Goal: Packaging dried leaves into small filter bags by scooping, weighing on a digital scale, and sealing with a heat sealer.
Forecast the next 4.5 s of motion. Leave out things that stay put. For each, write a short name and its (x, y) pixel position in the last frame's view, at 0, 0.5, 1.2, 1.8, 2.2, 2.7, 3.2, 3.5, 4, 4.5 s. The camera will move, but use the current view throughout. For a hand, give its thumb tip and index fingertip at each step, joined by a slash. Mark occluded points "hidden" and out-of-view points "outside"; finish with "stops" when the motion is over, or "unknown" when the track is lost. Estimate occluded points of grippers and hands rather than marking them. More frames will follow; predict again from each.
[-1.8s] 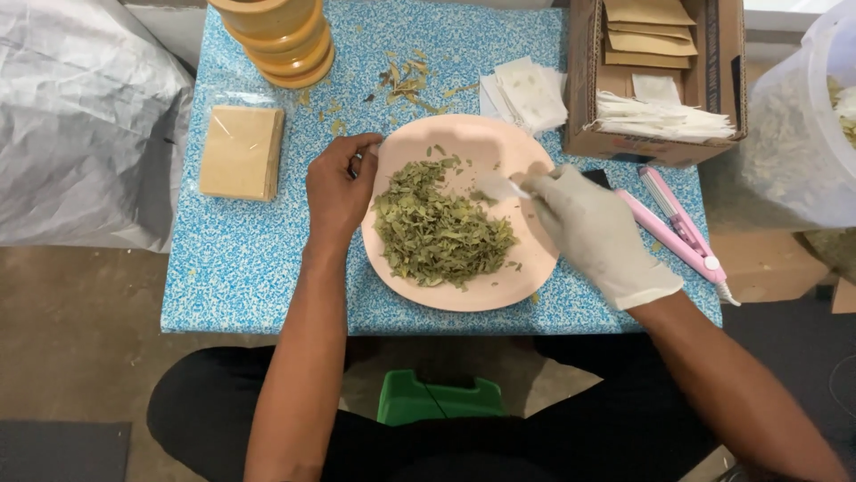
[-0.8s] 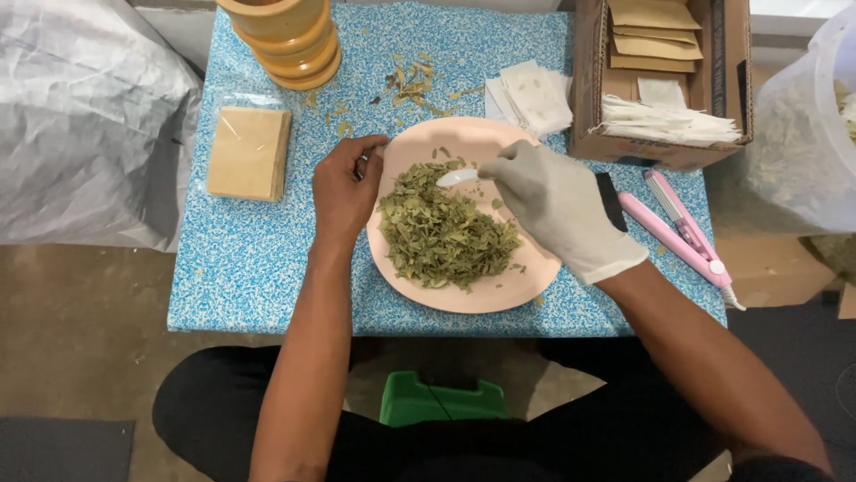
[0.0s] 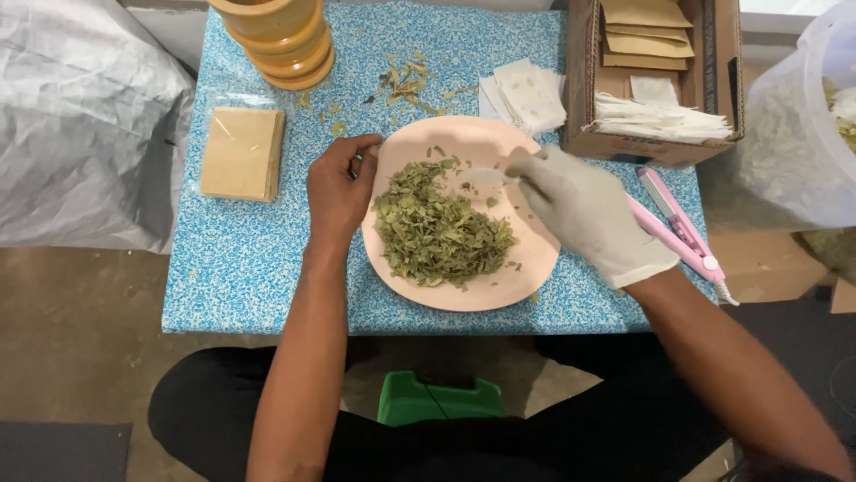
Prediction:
white plastic spoon: (498, 178) (509, 137) (477, 137) (459, 202) (522, 155) (486, 137) (472, 104) (418, 172) (465, 180) (453, 196)
left hand: (367, 147)/(375, 134) (364, 145)/(373, 132) (362, 149)/(375, 135) (361, 155)/(375, 136) (358, 158)/(372, 136) (350, 164)/(359, 141) (349, 162)/(363, 143) (349, 156)/(364, 137) stops
right hand: (525, 187)/(515, 173) (537, 152)/(531, 140) (498, 146)/(491, 134) (491, 201)/(474, 192) (550, 166)/(543, 149) (512, 139)/(513, 132) (501, 106)/(491, 101) (445, 169)/(420, 166) (502, 176)/(483, 168) (482, 194)/(462, 190)

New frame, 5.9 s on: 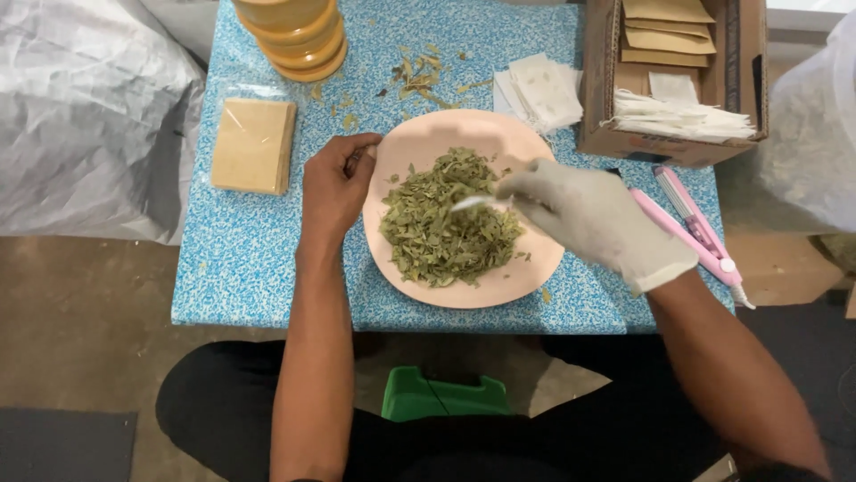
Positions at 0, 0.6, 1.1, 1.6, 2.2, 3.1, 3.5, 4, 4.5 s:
white plastic spoon: (484, 201) (465, 206) (499, 243) (517, 216) (485, 180) (519, 208) (480, 216) (562, 211) (504, 238)
right hand: (517, 206)/(501, 202) (493, 205)/(477, 200) (526, 241)/(513, 237) (550, 226)/(538, 211) (504, 185)/(488, 173) (541, 215)/(526, 208) (509, 223)/(503, 215) (587, 215)/(582, 203) (520, 231)/(525, 237)

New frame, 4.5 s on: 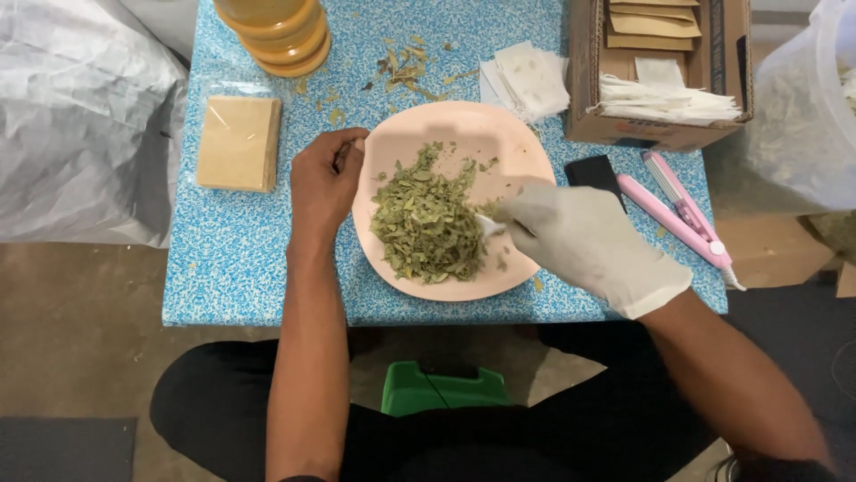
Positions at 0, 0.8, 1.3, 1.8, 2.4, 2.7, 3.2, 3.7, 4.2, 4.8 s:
white plastic spoon: (494, 228) (463, 228) (461, 249) (445, 231) (511, 178) (506, 196) (514, 201) stops
small white filter bag: (532, 79) (532, 79) (532, 79) (532, 79) (532, 79) (532, 79) (532, 79) (532, 79) (531, 73) (484, 126)
left hand: (354, 143)/(365, 131) (359, 147)/(367, 133) (356, 143)/(364, 133) (354, 143)/(362, 132) (354, 143)/(362, 130) (363, 132)/(367, 123) (366, 113)/(370, 105) (353, 110)/(360, 99) (351, 111)/(358, 100) (492, 152)/(481, 62)
right hand: (509, 219)/(514, 225) (498, 235)/(482, 225) (495, 243)/(478, 232) (480, 227)/(465, 216) (536, 185)/(530, 178) (513, 207)/(511, 195) (579, 66)/(562, 70) (571, 76)/(573, 101) (543, 77)/(557, 90) (499, 125)/(498, 128)

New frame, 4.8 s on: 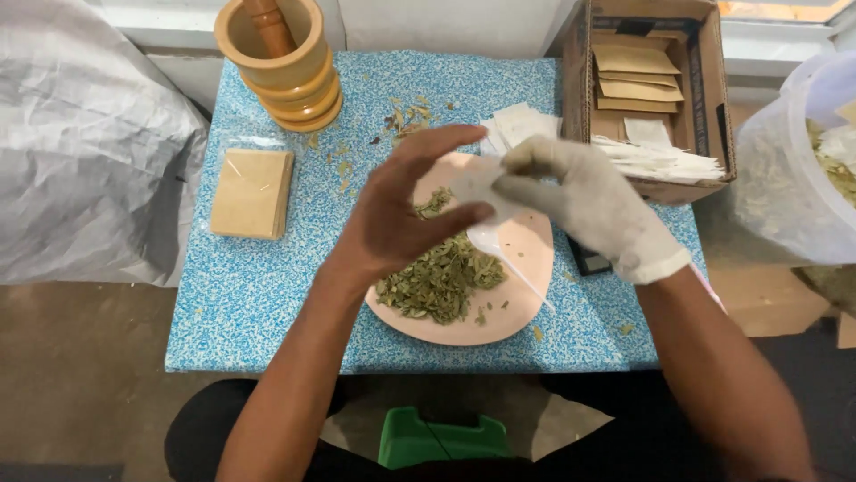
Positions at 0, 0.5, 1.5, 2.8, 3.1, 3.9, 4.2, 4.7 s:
white plastic spoon: (506, 264) (506, 264) (506, 264) (506, 264) (501, 257) (493, 247) (507, 235) (480, 253)
small white filter bag: (481, 191) (482, 219) (479, 224) (479, 230) (445, 234) (395, 227) (400, 237) (407, 243)
left hand: (489, 215)/(478, 138) (467, 215)/(467, 194) (476, 215)/(475, 158) (496, 252)/(488, 183) (467, 256)/(474, 210) (425, 233)/(403, 207) (430, 242)/(414, 216) (449, 284)/(418, 222)
right hand: (495, 188)/(495, 190) (485, 201)/(491, 205) (493, 218)/(492, 205) (493, 220)/(462, 211) (472, 235)/(454, 228) (502, 261)/(519, 256) (524, 231)/(529, 231) (499, 245)/(500, 248)

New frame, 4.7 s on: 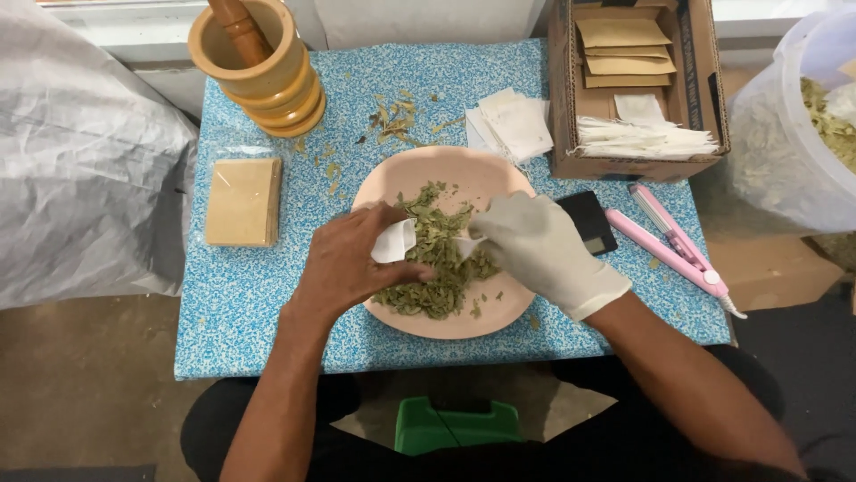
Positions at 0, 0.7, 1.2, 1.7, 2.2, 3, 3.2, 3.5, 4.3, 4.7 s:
white plastic spoon: (469, 245) (503, 226) (495, 245) (485, 245) (485, 231) (493, 209) (491, 183) (500, 193) (504, 207) (509, 211)
small white filter bag: (393, 241) (419, 250) (430, 255) (439, 259) (453, 244) (447, 236) (430, 224) (396, 210) (425, 233) (449, 242)
left hand: (438, 279)/(406, 218) (450, 272)/(428, 227) (460, 281)/(437, 231) (436, 272)/(437, 237) (451, 269)/(457, 218) (458, 255)/(443, 207) (452, 238)/(443, 209) (420, 226)/(408, 170) (438, 253)/(428, 195) (456, 268)/(448, 213)
right hand: (491, 234)/(492, 237) (525, 226)/(516, 218) (506, 241)/(501, 235) (497, 233)/(520, 260) (509, 226)/(517, 246) (526, 197)/(523, 208) (524, 193)/(521, 174) (519, 191)/(523, 179) (533, 206)/(519, 196) (524, 209)/(520, 198)

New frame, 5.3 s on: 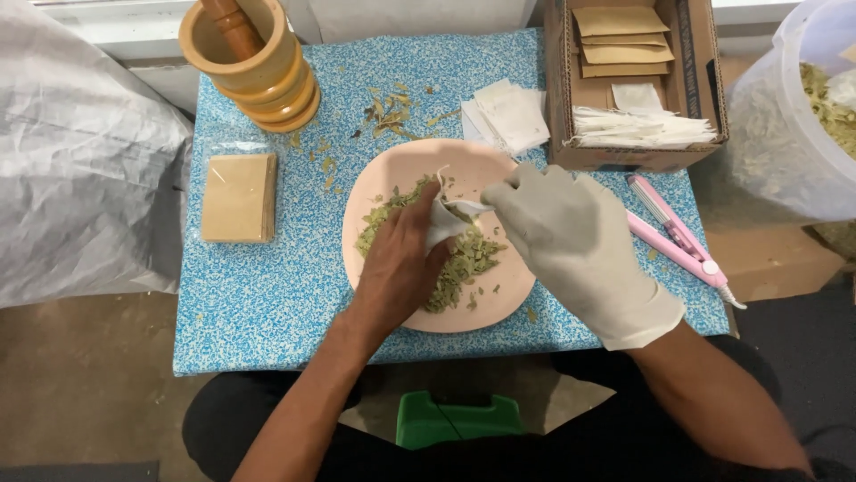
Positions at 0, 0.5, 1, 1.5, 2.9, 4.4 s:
white plastic spoon: (473, 208) (465, 189) (468, 212) (452, 227) stops
small white filter bag: (447, 224) (428, 209) (398, 194) (420, 204) (438, 201) (450, 193)
left hand: (450, 246)/(435, 185) (436, 225)/(413, 168) (423, 210)/(363, 138) (447, 222)/(391, 147) (417, 206)/(419, 193) (418, 205)/(419, 187)
right hand: (517, 191)/(511, 212) (505, 195)/(501, 184) (494, 221)/(492, 202) (452, 215)/(449, 191) (466, 197)/(458, 145) (471, 195)/(467, 147)

